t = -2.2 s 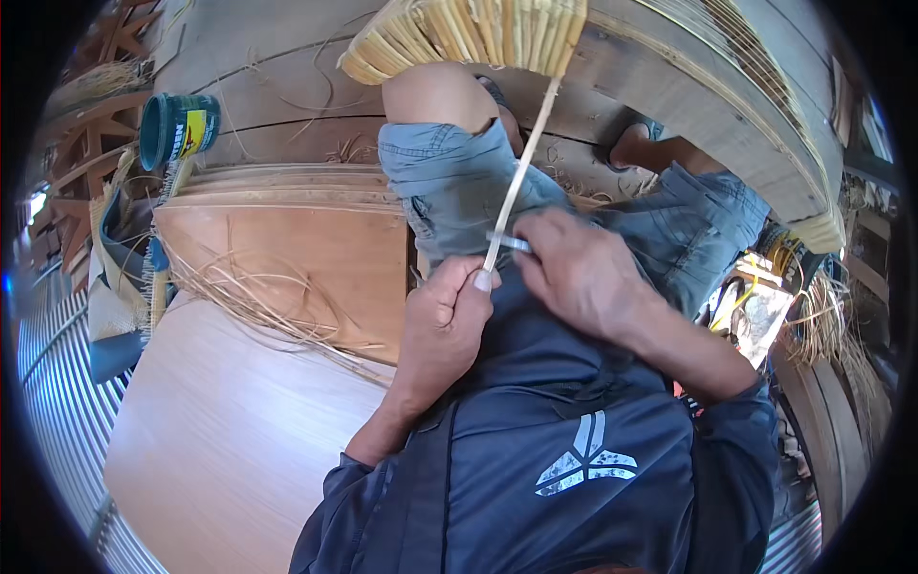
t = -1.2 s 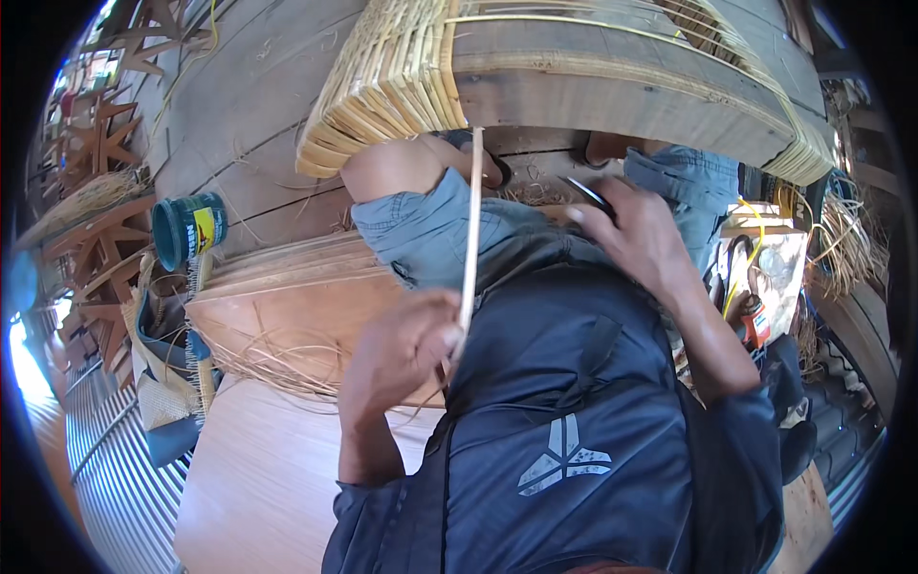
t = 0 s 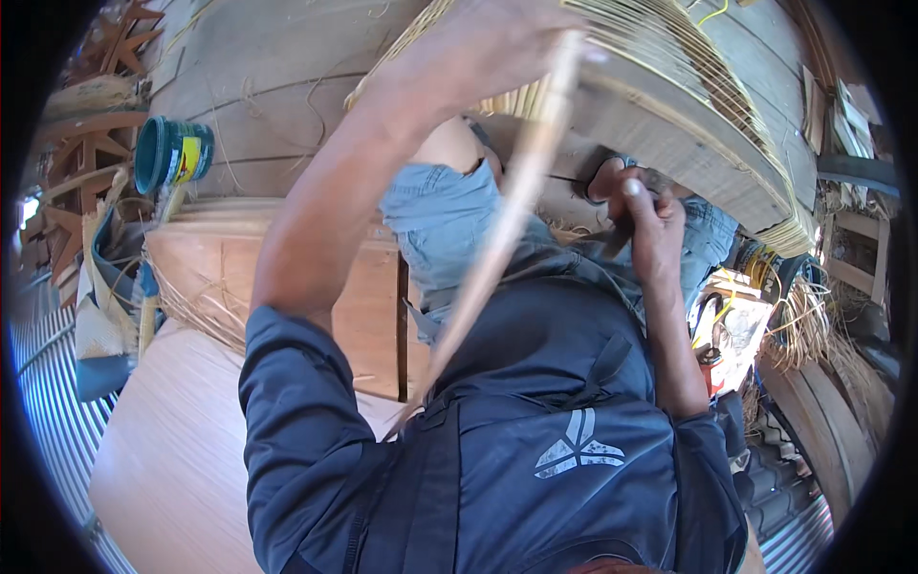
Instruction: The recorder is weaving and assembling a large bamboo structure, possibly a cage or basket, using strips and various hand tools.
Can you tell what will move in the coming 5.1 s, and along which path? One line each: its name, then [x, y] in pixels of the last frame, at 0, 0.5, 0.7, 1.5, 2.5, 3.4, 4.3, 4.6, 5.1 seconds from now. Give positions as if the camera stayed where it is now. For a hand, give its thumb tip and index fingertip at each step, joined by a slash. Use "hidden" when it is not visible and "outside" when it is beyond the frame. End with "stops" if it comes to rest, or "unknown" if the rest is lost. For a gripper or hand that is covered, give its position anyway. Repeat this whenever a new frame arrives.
woven bamboo and wood frame: [631, 79] [623, 63] [630, 76] [638, 102] [615, 90] stops
long thin bamboo strip: [509, 222] [477, 290] [477, 290] [477, 290] [763, 117] [778, 305] [760, 198] [730, 180] [716, 161]
small knife: [628, 222] [686, 227] [692, 235] [751, 201] hidden hidden hidden hidden hidden
left hand: [572, 61]/[564, 46] [421, 24]/[441, 59] [443, 47]/[452, 79] [627, 231]/[594, 250] [740, 57]/[702, 42] [721, 218]/[717, 197] [697, 124]/[693, 105] [703, 110]/[696, 102] [673, 80]/[665, 74]
right hand: [628, 182]/[617, 193] [709, 195]/[692, 188] [715, 202]/[696, 201] [767, 180]/[753, 180] [825, 255]/[835, 240] [755, 254]/[753, 254] [802, 241]/[804, 263] [770, 211]/[770, 232] [767, 202]/[772, 219]

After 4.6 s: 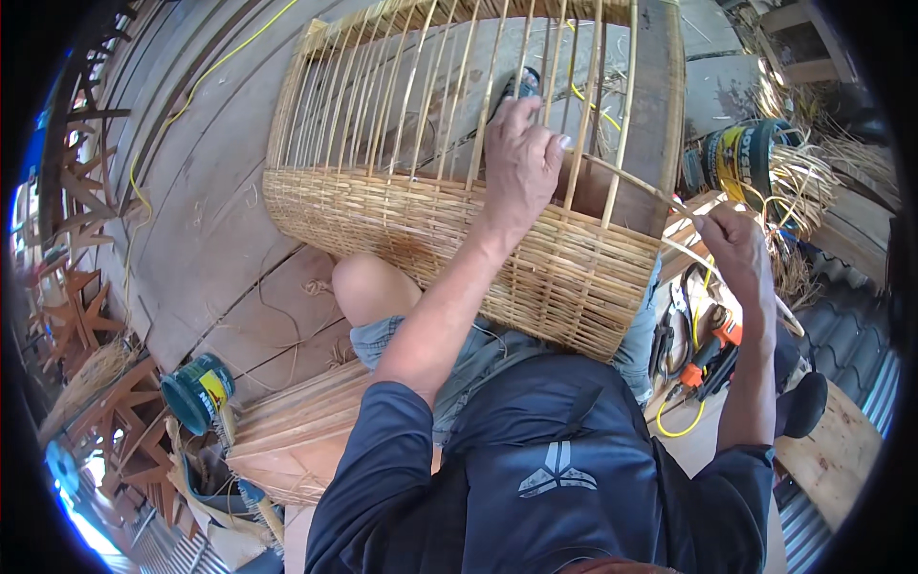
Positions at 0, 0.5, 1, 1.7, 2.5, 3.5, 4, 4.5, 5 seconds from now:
woven bamboo and wood frame: [459, 172] [459, 172] [459, 172] [459, 172] [459, 172] [459, 172] [459, 172] [548, 128] [550, 124]
long thin bamboo strip: [638, 184] [612, 172] [576, 160] [536, 147] [498, 141] [511, 174] [543, 188] [524, 171] [515, 169]
left hand: [561, 140]/[550, 132] [509, 127]/[500, 118] [475, 136]/[458, 116] [408, 120]/[399, 114] [377, 121]/[361, 120] [326, 157]/[319, 160] [431, 137]/[431, 117] [644, 243]/[633, 230] [651, 233]/[622, 238]
right hand: [696, 215]/[708, 231] [688, 208]/[704, 214] [681, 211]/[689, 207] [669, 199]/[681, 195] [704, 208]/[706, 214] [743, 251]/[736, 261] [662, 279]/[682, 243] [609, 291]/[655, 232] [600, 286]/[653, 237]

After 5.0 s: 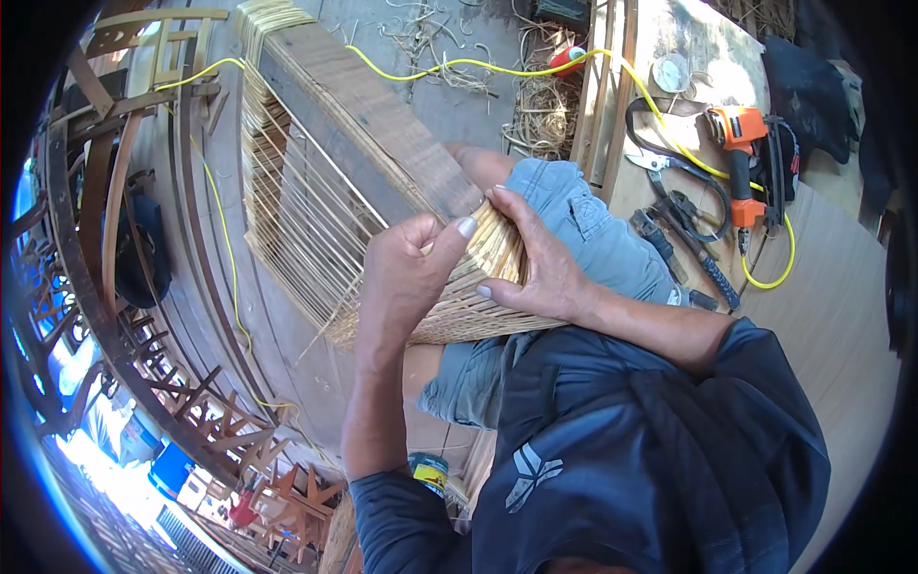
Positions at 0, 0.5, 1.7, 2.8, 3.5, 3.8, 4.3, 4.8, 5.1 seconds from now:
woven bamboo and wood frame: [373, 187] [371, 195] [380, 194] [379, 193] [394, 216] [402, 239] [416, 229] [439, 232] [459, 214]
long thin bamboo strip: [351, 291] [342, 283] [347, 304] [339, 300] [296, 328] [305, 332] [322, 320] [396, 256] [311, 449]
hammer with dark wrapped handle: [699, 255] [699, 255] [640, 217] [537, 229] [687, 230] hidden hidden hidden hidden
left hand: [458, 228]/[436, 266] [445, 243]/[419, 275] [440, 239]/[420, 265] [442, 239]/[420, 259] [450, 233]/[432, 245] [463, 231]/[442, 241] [342, 301]/[332, 300] [333, 310]/[340, 318] [334, 310]/[340, 312]
right hand: [490, 289]/[500, 191] [491, 285]/[495, 194] [659, 239]/[645, 234] [570, 261]/[585, 276] [700, 250]/[709, 232] [510, 256]/[488, 193] [525, 243]/[514, 188] [530, 249]/[511, 207] [543, 248]/[525, 200]

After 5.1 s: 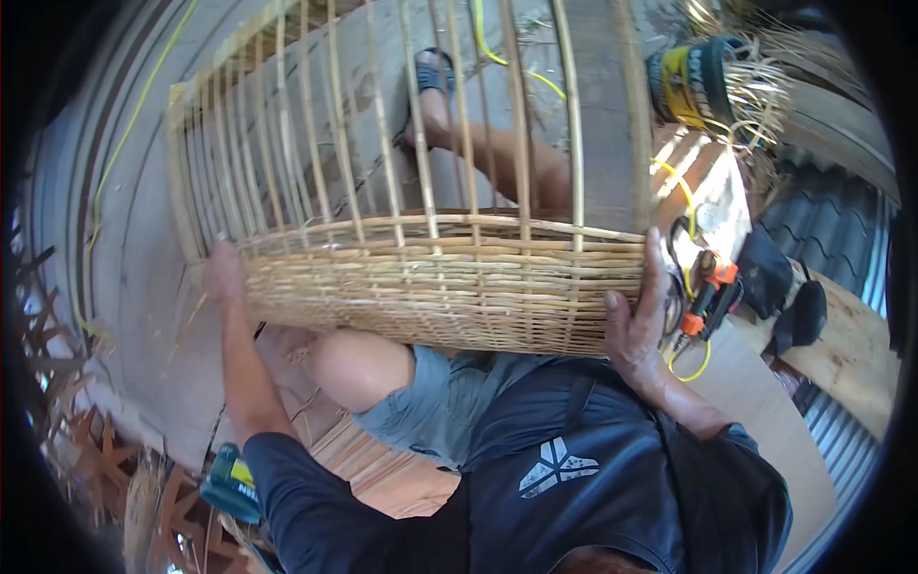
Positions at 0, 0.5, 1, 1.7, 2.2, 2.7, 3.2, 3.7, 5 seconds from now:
woven bamboo and wood frame: [416, 208] [395, 219] [334, 220] [294, 306] [236, 355] [235, 363] [229, 384] [238, 379] [288, 374]
long thin bamboo strip: [409, 220] [409, 220] [409, 220] [409, 220] [409, 220] [409, 220] [409, 220] [409, 220] [254, 436]
left hand: [226, 240]/[227, 247] [222, 302]/[215, 305] [220, 290]/[233, 289] [199, 458]/[211, 445] [190, 531]/[185, 528] outside/[210, 558] [144, 536]/[160, 508] [151, 526]/[169, 508] [190, 552]/[199, 533]
right hand: [614, 291]/[650, 243] [645, 297]/[649, 252] [762, 265]/[755, 234] [560, 148]/[556, 140] [524, 154]/[520, 158] [491, 176]/[466, 166] [463, 204]/[463, 189] [464, 202]/[470, 181] [211, 512]/[211, 497]

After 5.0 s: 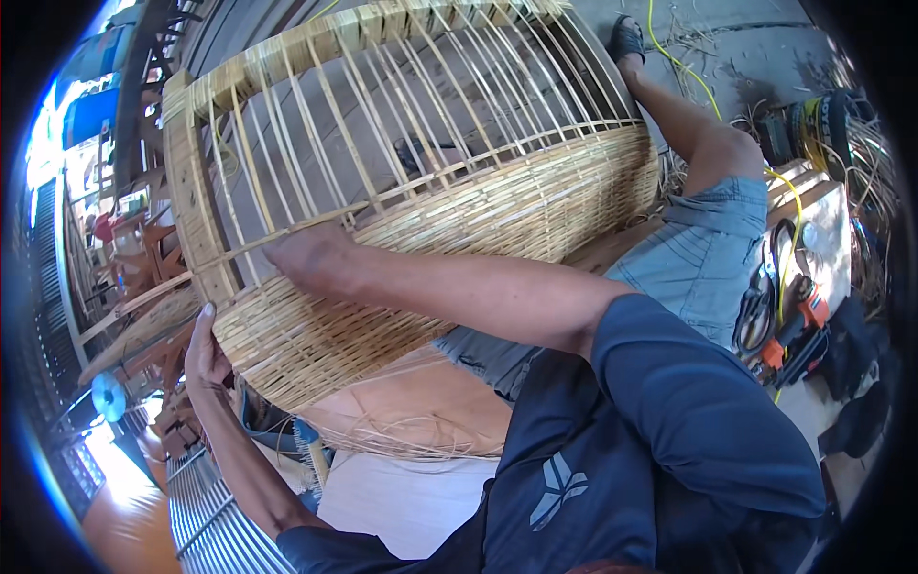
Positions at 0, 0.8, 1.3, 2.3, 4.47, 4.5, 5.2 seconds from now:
woven bamboo and wood frame: [416, 201] [410, 209] [408, 207] [407, 205] [385, 183] [381, 182] [370, 191]
long thin bamboo strip: [373, 201] [383, 207] [391, 198] [368, 212] [302, 186] stops
left hand: [210, 303]/[231, 300] [214, 309]/[236, 307] [228, 301]/[196, 297] [238, 309]/[207, 302] [177, 310]/[198, 292] stops
right hand: [274, 255]/[280, 252] [278, 253]/[275, 245] [486, 213]/[456, 194] [463, 201]/[458, 194] [701, 140]/[672, 101] [642, 162]/[617, 125] [236, 239]/[266, 261]

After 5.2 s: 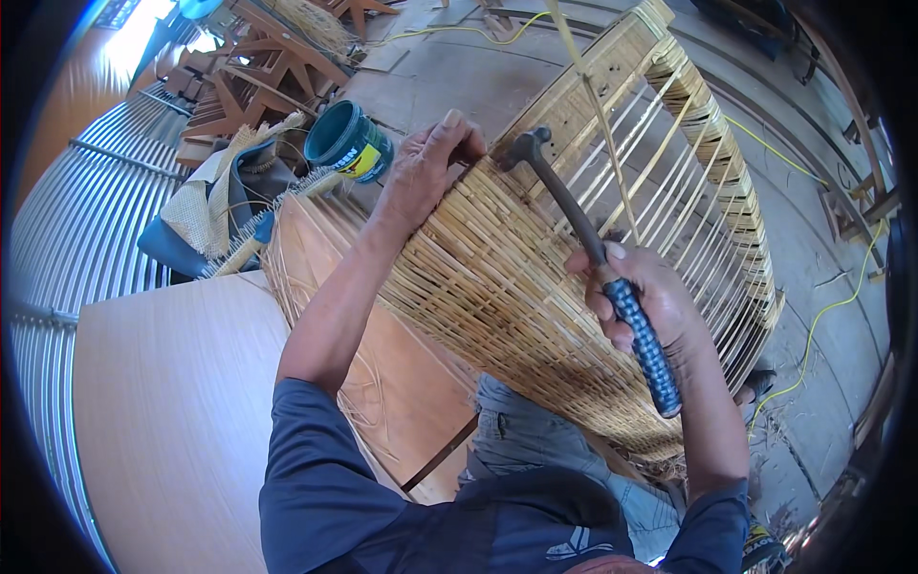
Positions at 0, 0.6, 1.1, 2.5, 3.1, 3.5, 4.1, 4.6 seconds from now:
long thin bamboo strip: [617, 165] [617, 165] [617, 165] [664, 316] [604, 266] [629, 303] [632, 301] [629, 284]
hammer with dark wrapped handle: [595, 251] [605, 282] [573, 301] hidden hidden hidden outside outside
left hand: [458, 118]/[475, 148] [524, 178]/[501, 136] [520, 187]/[496, 135] [667, 315]/[677, 307] [558, 166]/[564, 168] [654, 314]/[649, 292] [656, 313]/[639, 290] [656, 306]/[632, 279]
right hand: [620, 240]/[584, 268] [594, 318]/[586, 319] [567, 328]/[569, 339] [602, 563]/[602, 564] [608, 572]/[610, 572] [706, 400]/[709, 387] [716, 497]/[723, 487] outside

